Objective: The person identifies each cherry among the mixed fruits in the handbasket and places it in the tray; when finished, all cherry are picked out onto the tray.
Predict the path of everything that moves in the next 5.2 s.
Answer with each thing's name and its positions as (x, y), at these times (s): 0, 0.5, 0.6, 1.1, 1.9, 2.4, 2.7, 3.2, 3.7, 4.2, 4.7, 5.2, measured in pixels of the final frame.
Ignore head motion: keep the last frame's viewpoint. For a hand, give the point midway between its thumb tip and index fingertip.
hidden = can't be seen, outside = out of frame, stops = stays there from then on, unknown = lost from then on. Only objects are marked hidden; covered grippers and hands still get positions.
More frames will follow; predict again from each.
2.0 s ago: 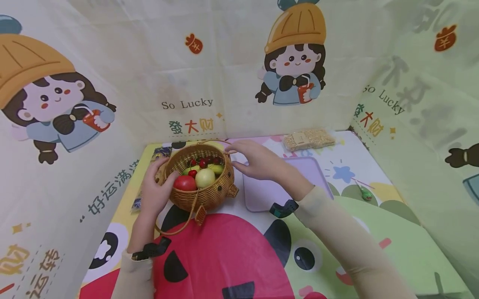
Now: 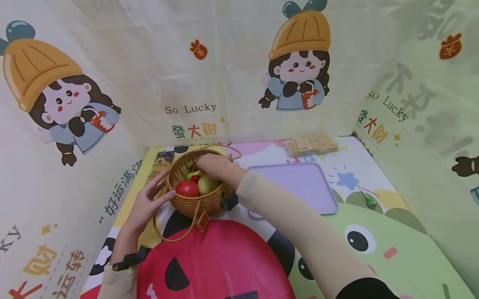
dark red cherry: hidden hidden hidden hidden (227, 148) (253, 159) (260, 168) (262, 175) (262, 176) hidden hidden hidden
right hand: (198, 171) (202, 171) (201, 170) (198, 168) (222, 152) (250, 162) (256, 171) (259, 178) (260, 176) (252, 164) (228, 157) (208, 166)

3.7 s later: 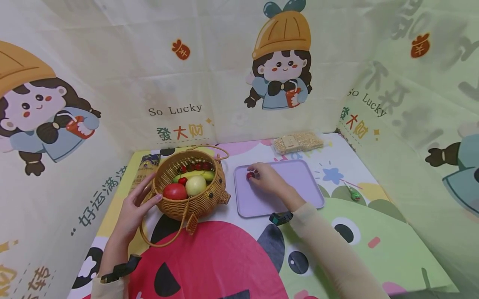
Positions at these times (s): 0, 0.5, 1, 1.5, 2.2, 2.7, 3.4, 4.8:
right hand: (248, 175) (240, 164) (215, 158) (195, 168) (193, 176) (194, 176) (195, 172) (191, 161)

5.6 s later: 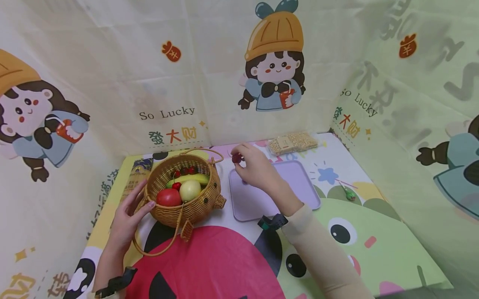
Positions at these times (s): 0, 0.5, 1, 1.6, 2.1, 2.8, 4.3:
dark red cherry: (237, 159) (257, 164) (264, 170) (264, 174) (263, 174) hidden (260, 172)
right hand: (233, 161) (255, 165) (262, 171) (263, 175) (265, 174) (246, 157) (180, 176)

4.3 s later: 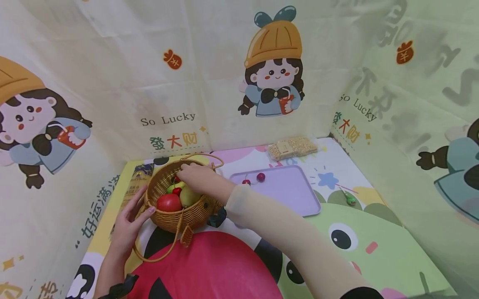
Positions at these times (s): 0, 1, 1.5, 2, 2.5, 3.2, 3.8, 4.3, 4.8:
red cherry: hidden hidden hidden hidden (180, 177) (218, 170) (269, 162) (284, 172) (285, 176)
right hand: (181, 182) (184, 184) (183, 183) (178, 184) (178, 182) (214, 173) (269, 162) (286, 173) (286, 176)

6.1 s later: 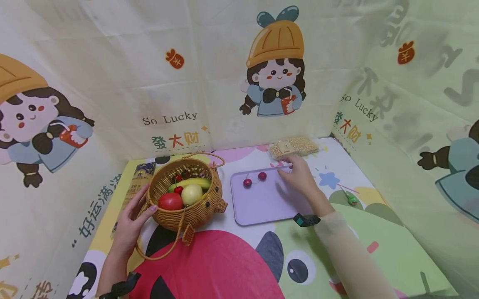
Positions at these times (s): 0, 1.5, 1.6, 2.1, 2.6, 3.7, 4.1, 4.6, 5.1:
red cherry: (178, 190) (178, 190) (178, 190) hidden hidden (179, 187) (187, 185) (198, 181) (213, 177)
right hand: (280, 165) (172, 190) (170, 189) (169, 189) (171, 186) (178, 181) (176, 179) (188, 177) (209, 184)

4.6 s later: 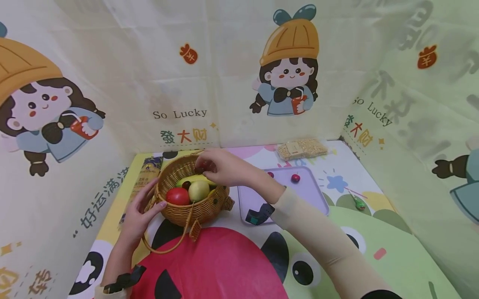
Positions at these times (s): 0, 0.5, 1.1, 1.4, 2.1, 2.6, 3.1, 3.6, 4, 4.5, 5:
red cherry: (208, 178) (223, 175) (248, 187) (253, 195) (258, 202) (258, 202) (259, 203) (259, 203) (259, 203) hidden hidden
right hand: (198, 173) (219, 181) (244, 191) (249, 200) (255, 208) (256, 208) (254, 203) (239, 186) (215, 175) (196, 179) (190, 176)

